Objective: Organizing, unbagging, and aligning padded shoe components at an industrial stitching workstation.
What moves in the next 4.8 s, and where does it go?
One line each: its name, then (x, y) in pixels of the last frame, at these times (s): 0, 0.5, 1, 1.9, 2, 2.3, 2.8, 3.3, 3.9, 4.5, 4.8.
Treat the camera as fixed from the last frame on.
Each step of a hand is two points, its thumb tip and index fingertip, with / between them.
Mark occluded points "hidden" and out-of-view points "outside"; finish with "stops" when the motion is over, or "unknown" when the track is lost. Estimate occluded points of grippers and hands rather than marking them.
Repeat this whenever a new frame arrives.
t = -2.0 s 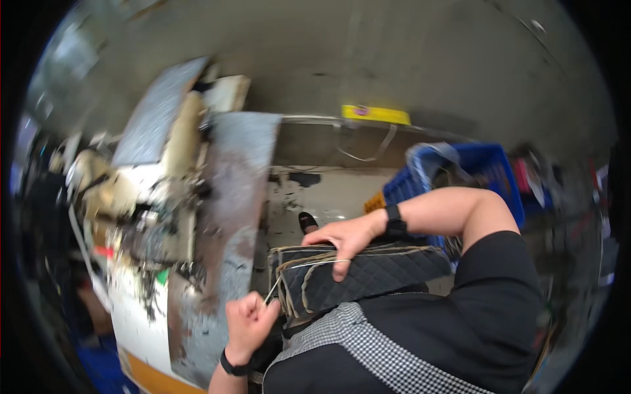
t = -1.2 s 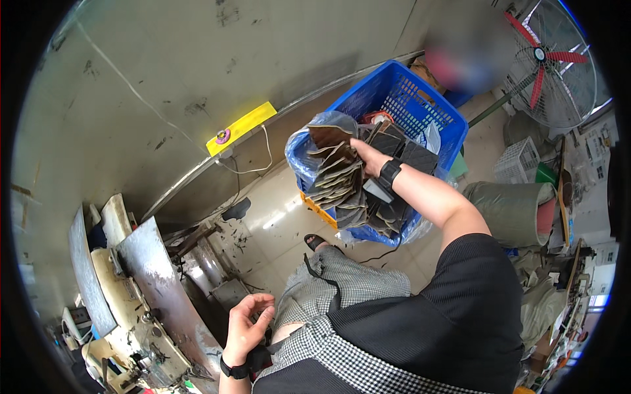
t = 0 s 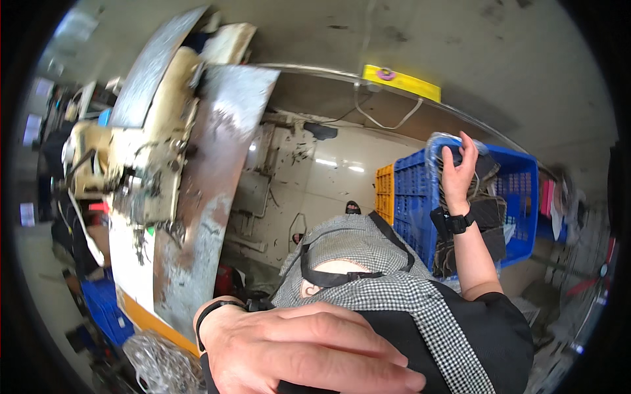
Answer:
pile of black trimming scraps: (140, 246) (140, 246) (140, 246) (140, 246) (140, 246) (140, 246) (140, 246) (148, 268) (145, 263) hidden hidden
left hand: outside outside outside (150, 380)/(149, 353) outside/(149, 381) (136, 389)/(138, 376) outside outside (177, 393)/(175, 383) (179, 392)/(178, 382) outside
right hand: (447, 150)/(463, 136) (255, 203)/(250, 196) (196, 256)/(190, 259) (201, 258)/(190, 262) (202, 252)/(188, 255) (205, 249)/(175, 243) (169, 266)/(152, 252) (161, 273)/(145, 249) (157, 269)/(143, 246) (150, 277)/(152, 273) (130, 287)/(121, 285)

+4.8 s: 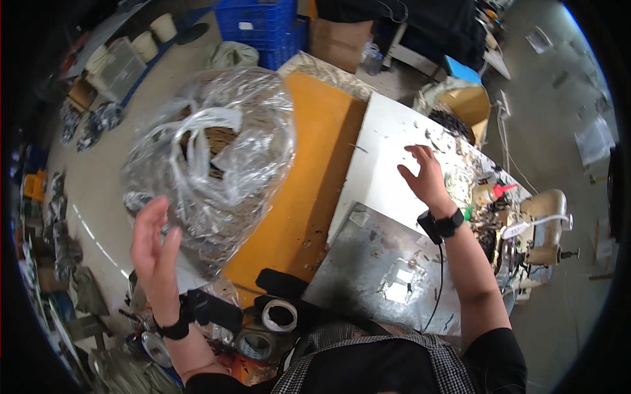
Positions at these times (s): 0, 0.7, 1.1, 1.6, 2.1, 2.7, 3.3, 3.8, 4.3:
large clear plastic bag: (212, 163) (204, 170) (202, 192) (200, 207) (200, 207) (201, 194) (296, 196) (314, 200) (417, 230)
bunch of tan-edged padded piece bundles: (212, 163) (212, 163) (212, 163) (212, 163) (212, 163) (212, 163) (302, 175) (271, 187) (389, 222)
left hand: (170, 237)/(160, 206) (221, 282)/(222, 277) (242, 308)/(241, 304) (198, 292)/(188, 282) (189, 280)/(176, 266) (176, 258)/(175, 249) (160, 222)/(178, 209) (165, 222)/(175, 204) (434, 345)/(432, 340)
right hand: (402, 167)/(406, 148) (294, 324)/(280, 313) unknown

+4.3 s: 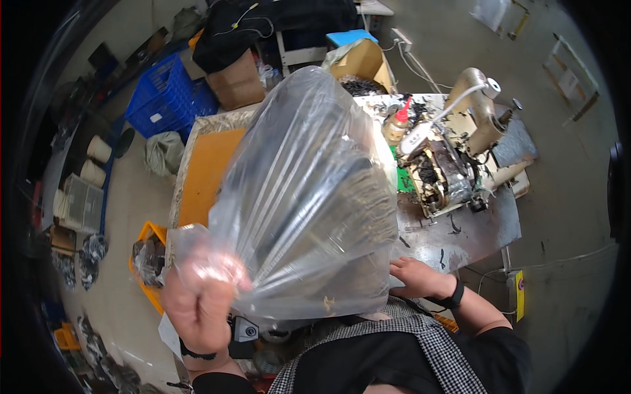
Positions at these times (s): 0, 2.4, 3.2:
large clear plastic bag: (306, 202) (263, 276) (282, 219)
bunch of tan-edged padded piece bundles: (325, 207) (300, 271) (305, 219)
left hand: (219, 278)/(229, 277) (74, 257)/(56, 175) (255, 259)/(243, 242)
right hand: (391, 291)/(383, 269) (199, 20)/(221, 31) (204, 51)/(196, 44)

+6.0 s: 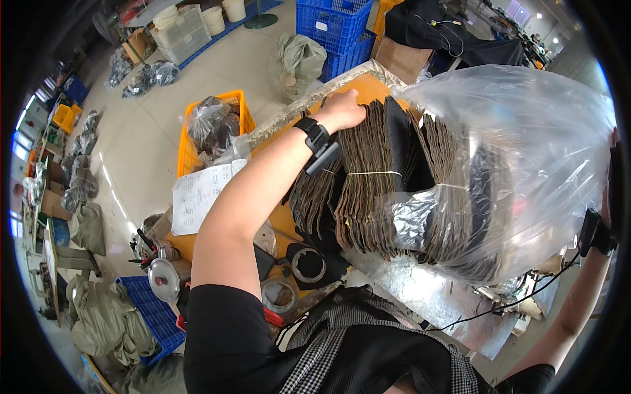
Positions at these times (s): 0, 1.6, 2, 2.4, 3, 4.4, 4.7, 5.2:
large clear plastic bag: hidden (465, 106) (465, 113) (502, 139) (523, 235) outside (434, 384) outside
left hand: (368, 109)/(357, 93) (475, 118)/(478, 96) (470, 111)/(474, 84) (477, 92)/(481, 74) (470, 115)/(472, 88) outside/(453, 393) (451, 379)/(458, 373) outside

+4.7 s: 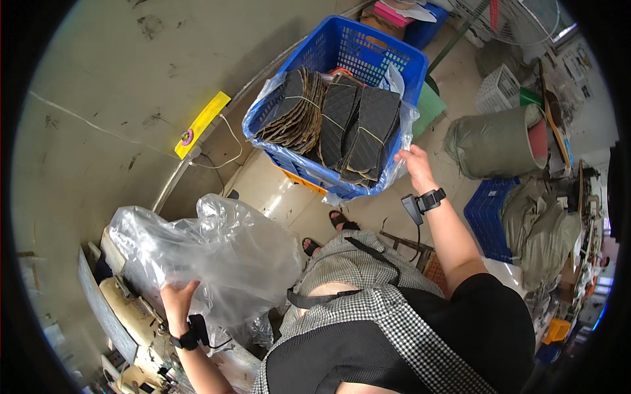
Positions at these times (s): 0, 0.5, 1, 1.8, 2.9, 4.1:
tied stack of dark quilted shoe pieces: (294, 111) (294, 111) (294, 111) (294, 111) (310, 103) (301, 110)
large clear plastic bag: (212, 261) (208, 198) (239, 102) (269, 55) (280, 55) (226, 94)
clear bag of dark quilted bundles: (340, 133) (342, 127) (340, 121) (333, 123) (345, 108) (322, 116)
left hand: (194, 281)/(186, 280) (194, 189)/(166, 174) (273, 106)/(261, 79) (257, 73)/(254, 75) (278, 73)/(277, 71) (205, 120)/(213, 130)
right hand: (400, 151)/(399, 151) (399, 133)/(394, 128) (390, 146)/(389, 137) (352, 134)/(362, 132) (384, 103)/(377, 105) (308, 113)/(304, 117)

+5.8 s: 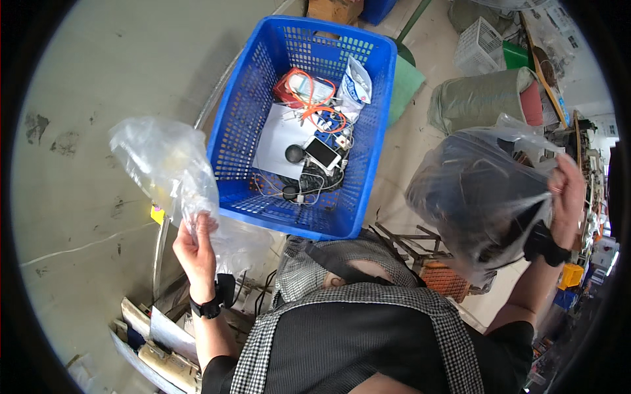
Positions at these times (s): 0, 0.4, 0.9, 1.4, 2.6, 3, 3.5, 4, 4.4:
large clear plastic bag: (182, 187) (196, 215) (200, 220) (207, 228) (336, 208) (321, 207) (277, 165) (276, 212) (285, 203)
clear bag of dark quilted bundles: (483, 197) (445, 169) (412, 173) (417, 181) stops
left hand: (200, 216)/(204, 214) (213, 241)/(213, 237) (225, 265)/(226, 263) (215, 313)/(221, 291) (276, 226)/(288, 213) (135, 156)/(153, 132) (168, 225)/(154, 208) (196, 259)/(192, 262) (205, 242)/(183, 218)
right hand: (562, 167)/(564, 168) (486, 182)/(487, 185) (442, 180)/(443, 181) (409, 184)/(409, 173) (453, 227)/(457, 230) (400, 232)/(397, 224) (348, 122)/(354, 118) (335, 278)/(327, 266) (367, 228)/(401, 199)

